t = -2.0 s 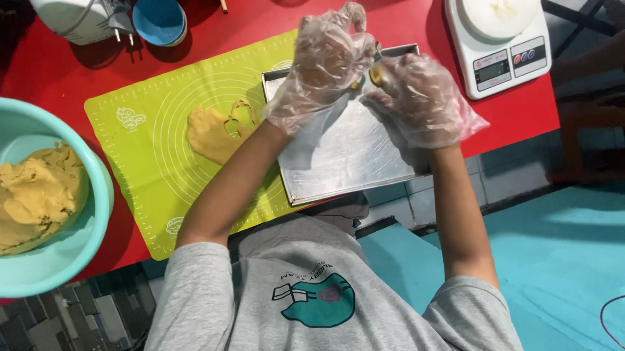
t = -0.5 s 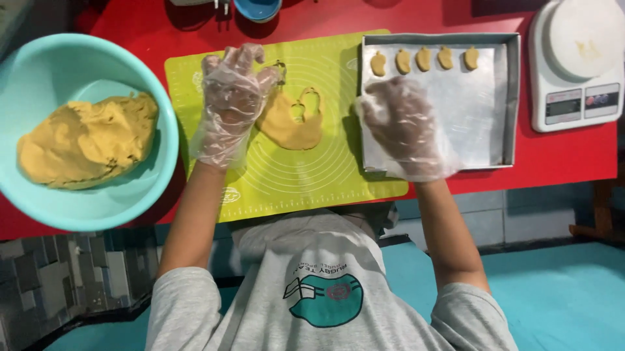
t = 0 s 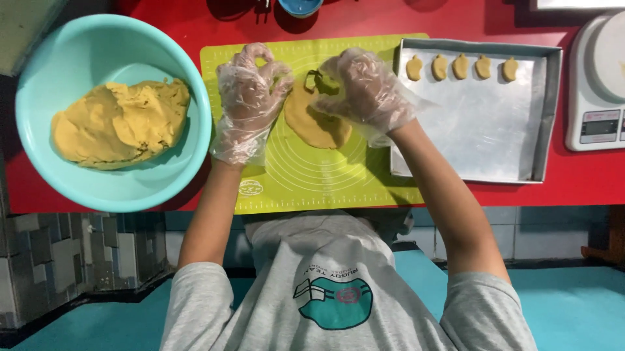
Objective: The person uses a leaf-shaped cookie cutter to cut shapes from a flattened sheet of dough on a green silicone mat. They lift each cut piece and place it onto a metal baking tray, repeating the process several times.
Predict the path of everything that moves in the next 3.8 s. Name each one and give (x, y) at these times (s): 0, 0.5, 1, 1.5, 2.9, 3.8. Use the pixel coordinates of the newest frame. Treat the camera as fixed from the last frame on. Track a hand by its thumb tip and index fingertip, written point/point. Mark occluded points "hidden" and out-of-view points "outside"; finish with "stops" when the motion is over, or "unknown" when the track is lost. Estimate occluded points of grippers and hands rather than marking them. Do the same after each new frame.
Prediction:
leaf-shaped metal cookie cutter: (313, 82) hidden hidden hidden (293, 95) hidden
left hand: (289, 74)/(285, 72) (282, 9)/(286, 10) (278, 13)/(278, 7) (279, 18)/(282, 11) (268, 13)/(273, 8) (269, 16)/(265, 2)
right hand: (318, 100)/(333, 62) (298, 96)/(307, 78) (291, 103)/(301, 71) (298, 110)/(301, 58) (310, 105)/(321, 78) (286, 98)/(298, 82)

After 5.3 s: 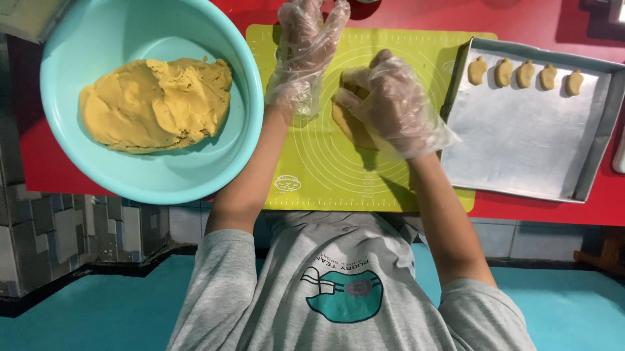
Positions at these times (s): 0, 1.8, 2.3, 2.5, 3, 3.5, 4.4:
left hand: (340, 9)/outside (346, 9)/(317, 22) (347, 12)/(319, 20) (345, 12)/(316, 9) (348, 18)/(320, 7) (337, 8)/outside (347, 9)/outside
right hand: (344, 98)/(354, 77) (381, 88)/(375, 71) (372, 90)/(366, 74) (355, 99)/(349, 73) (347, 98)/(354, 78) (381, 86)/(379, 81) (367, 93)/(363, 72)

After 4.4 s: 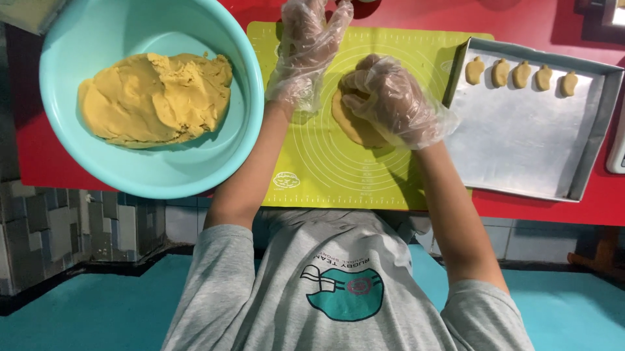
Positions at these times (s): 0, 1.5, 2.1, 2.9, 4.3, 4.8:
leaf-shaped metal cookie cutter: hidden hidden (400, 62) hidden (393, 43) (393, 43)
left hand: (344, 11)/outside (343, 15)/(321, 15) (347, 12)/(328, 14) (344, 5)/(328, 6) (342, 2)/outside (340, 4)/outside
right hand: (364, 93)/(359, 72) (362, 88)/(363, 97) (404, 75)/(407, 72) (372, 88)/(407, 53) (341, 100)/(360, 76) (395, 71)/(379, 61)

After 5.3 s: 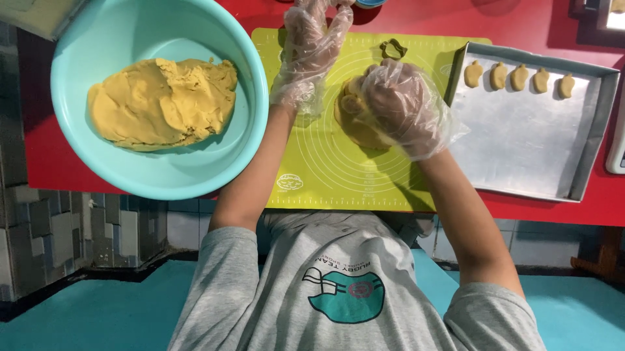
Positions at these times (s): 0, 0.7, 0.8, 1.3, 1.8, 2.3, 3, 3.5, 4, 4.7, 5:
leaf-shaped dough piece: hidden hidden hidden hidden (371, 79) (502, 98) (471, 113) (468, 114) (471, 114) (464, 114) (470, 116)
left hand: (345, 8)/outside (345, 11)/outside (345, 12)/outside (350, 18)/(331, 16) (349, 18)/(328, 17) (348, 13)/(346, 2) (352, 16)/(359, 8) (352, 17)/(362, 10) stops
right hand: (397, 85)/(386, 70) (374, 103)/(374, 79) (375, 92)/(364, 79) (358, 82)/(358, 83) (365, 68)/(371, 72) (509, 90)/(511, 91) (472, 120)/(492, 108) (464, 119)/(477, 125) (456, 128)/(470, 134) (464, 130)/(466, 131) (488, 137)/(493, 118)

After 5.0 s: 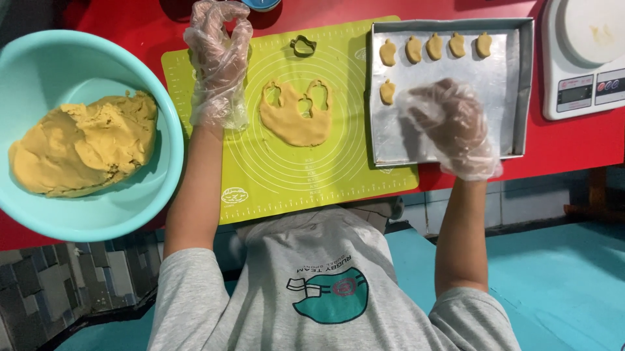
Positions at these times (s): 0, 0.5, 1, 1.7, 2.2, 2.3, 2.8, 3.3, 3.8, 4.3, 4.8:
leaf-shaped metal cookie cutter: (303, 46) (303, 46) (303, 46) (303, 46) (303, 46) (303, 46) (303, 46) (303, 46) (303, 46) (309, 39) (291, 92)
right hand: (410, 109)/(409, 90) (395, 120)/(394, 97) (403, 116)/(408, 98) (387, 101)/(399, 83) (384, 108)/(392, 78) (387, 115)/(388, 86) (382, 106)/(397, 81) (404, 111)/(408, 99) (330, 68)/(319, 45) (324, 62)/(301, 44) (286, 101)/(287, 72)

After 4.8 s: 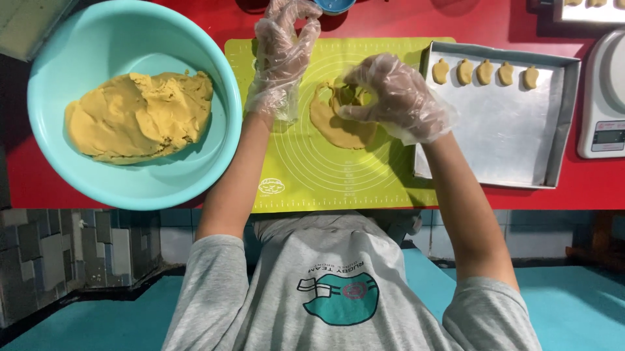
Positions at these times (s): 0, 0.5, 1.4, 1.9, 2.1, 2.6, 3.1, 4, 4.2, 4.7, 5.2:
leaf-shaped metal cookie cutter: (345, 94) (342, 97) (338, 99) (338, 97) (338, 98) (337, 96) (336, 96) (335, 95) (335, 98) stops
left hand: (309, 24)/(314, 18) (310, 22)/(314, 17) (309, 24)/(315, 17) (311, 22)/(316, 16) (311, 19)/(316, 15) (310, 16)/(315, 13) (310, 23)/(311, 12) (310, 22)/(310, 11) (313, 23)/(316, 18) (353, 89)/(336, 64) (345, 89)/(339, 53)
right hand: (343, 101)/(348, 74) (336, 117)/(345, 83) (349, 108)/(346, 63) (342, 104)/(342, 70) (341, 104)/(341, 72) (329, 110)/(332, 74) (330, 115)/(336, 77) (330, 106)/(335, 84) (350, 103)/(356, 68) (331, 103)/(351, 96) (341, 102)/(357, 97)

